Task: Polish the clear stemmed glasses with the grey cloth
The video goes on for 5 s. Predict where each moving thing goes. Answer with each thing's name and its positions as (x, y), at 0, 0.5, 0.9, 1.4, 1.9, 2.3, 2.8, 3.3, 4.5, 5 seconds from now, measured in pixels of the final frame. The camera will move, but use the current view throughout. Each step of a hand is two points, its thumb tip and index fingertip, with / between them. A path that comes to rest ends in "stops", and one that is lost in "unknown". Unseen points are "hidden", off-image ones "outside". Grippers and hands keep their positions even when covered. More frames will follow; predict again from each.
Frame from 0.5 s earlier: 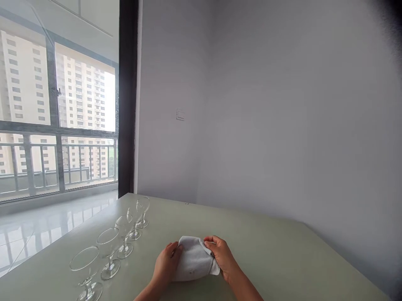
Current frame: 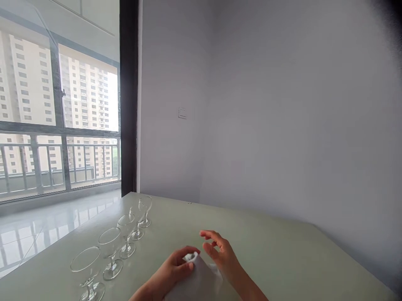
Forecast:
grey cloth: (198, 280) (203, 273) (199, 277) (200, 273) (199, 272) (202, 272) (188, 272) (194, 256) (216, 257) (207, 262)
left hand: (194, 261)/(197, 254) (188, 252)/(190, 245) (187, 251)/(184, 247) (181, 243)/(176, 250) (174, 237)/(171, 247) (191, 252)/(188, 253) (172, 235)/(171, 241) (168, 232)/(167, 239) unknown
right hand: (206, 245)/(202, 235) (204, 248)/(203, 249) (201, 253)/(197, 254) (201, 252)/(198, 258) (208, 252)/(202, 259) (207, 241)/(204, 251) (210, 264)/(206, 261) (218, 242)/(221, 248) (213, 236)/(214, 248) (208, 245)/(207, 250)

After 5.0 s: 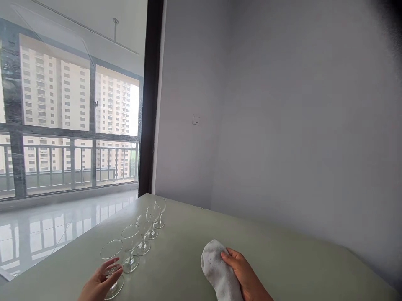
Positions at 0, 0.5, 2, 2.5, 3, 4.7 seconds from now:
grey cloth: (219, 269) hidden (214, 269) (216, 263) (219, 263) (241, 263)
clear stemmed glass: (112, 266) (179, 249) (208, 252) (211, 249) (214, 250) hidden
left hand: (123, 262)/(118, 259) (175, 260)/(176, 257) (205, 258)/(207, 252) (203, 250)/(206, 243) (206, 257)/(208, 246) unknown

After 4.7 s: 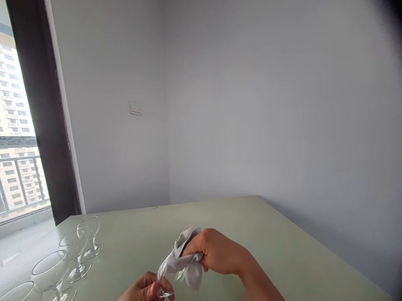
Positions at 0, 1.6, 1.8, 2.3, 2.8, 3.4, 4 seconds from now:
grey cloth: (183, 258) (169, 258) (174, 251) (153, 268) (150, 271) (147, 275) (163, 294)
clear stemmed glass: hidden hidden (154, 252) (151, 247) (142, 254) (136, 250) (129, 255)
right hand: (206, 260)/(186, 270) (173, 239)/(175, 258) (176, 243)/(170, 244) (151, 280)/(149, 280) unknown

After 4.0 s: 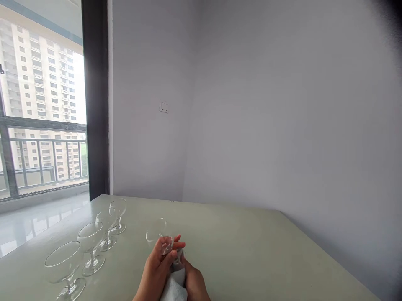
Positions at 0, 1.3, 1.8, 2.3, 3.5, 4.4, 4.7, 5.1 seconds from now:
grey cloth: (175, 284) (158, 280) (158, 280) (169, 286) (187, 240) (190, 264) (192, 262) (194, 268)
clear stemmed glass: (162, 238) (246, 224) (244, 221) stops
clear stemmed glass: (66, 268) (66, 268) (66, 268) (66, 268) (180, 245) (180, 255) (182, 257) (182, 266)
right hand: (176, 249)/(167, 273) (239, 232)/(242, 236) (245, 238)/(243, 238) (181, 274)/(187, 286) (191, 263)/(185, 238) (187, 270)/(183, 264) (192, 275)/(188, 271) (200, 279)/(197, 278)

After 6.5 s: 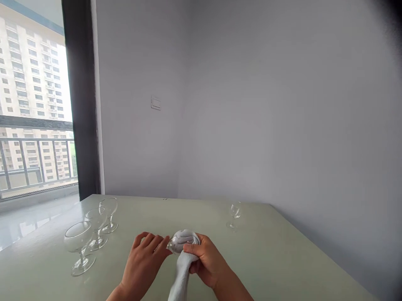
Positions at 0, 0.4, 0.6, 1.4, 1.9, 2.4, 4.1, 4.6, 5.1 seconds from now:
grey cloth: (184, 258) (189, 256) (185, 257) (194, 256) (195, 261) hidden (162, 276) (169, 265) (163, 272)
clear stemmed glass: (176, 244) (178, 241) (175, 243) (179, 263) (182, 264) (175, 240) (154, 240) (140, 235) (145, 233)
left hand: (169, 247)/(171, 241) (170, 250)/(173, 243) (170, 250)/(172, 246) (165, 264)/(173, 280) (177, 269)/(183, 279) (174, 250)/(172, 254) (169, 238)/(167, 248) (160, 236)/(161, 231) (161, 235)/(156, 231)
right hand: (185, 247)/(182, 241) (186, 251)/(185, 245) (182, 255)/(180, 248) (203, 241)/(190, 242) (190, 248)/(183, 253) unknown

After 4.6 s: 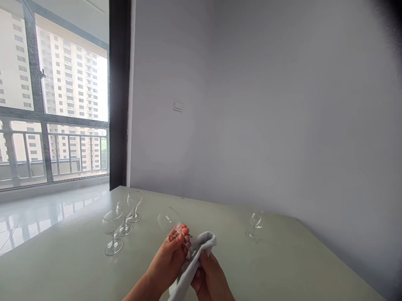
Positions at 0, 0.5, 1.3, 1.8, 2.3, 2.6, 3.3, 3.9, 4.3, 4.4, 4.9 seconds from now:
grey cloth: (193, 261) (185, 267) (169, 262) (169, 262) (169, 262) (169, 262) (186, 259) (198, 234) (196, 258) (196, 263) (203, 262)
clear stemmed glass: (173, 227) (175, 226) (229, 239) (281, 232) (273, 229) stops
clear stemmed glass: (112, 231) (112, 231) (112, 231) (112, 231) (112, 231) (112, 231) (117, 233) (189, 233) (188, 246) (189, 245) (194, 244)
left hand: (185, 232)/(184, 227) (184, 231)/(179, 226) (200, 265)/(200, 244) unknown
right hand: (201, 248)/(194, 253) (184, 277)/(182, 274) (217, 249)/(214, 253) (271, 240)/(273, 247) (274, 242)/(274, 243) (215, 266)/(213, 266) (192, 263)/(193, 271) (202, 249)/(196, 231) (201, 270)/(187, 260) (199, 268)/(188, 251) (201, 245)/(199, 247)

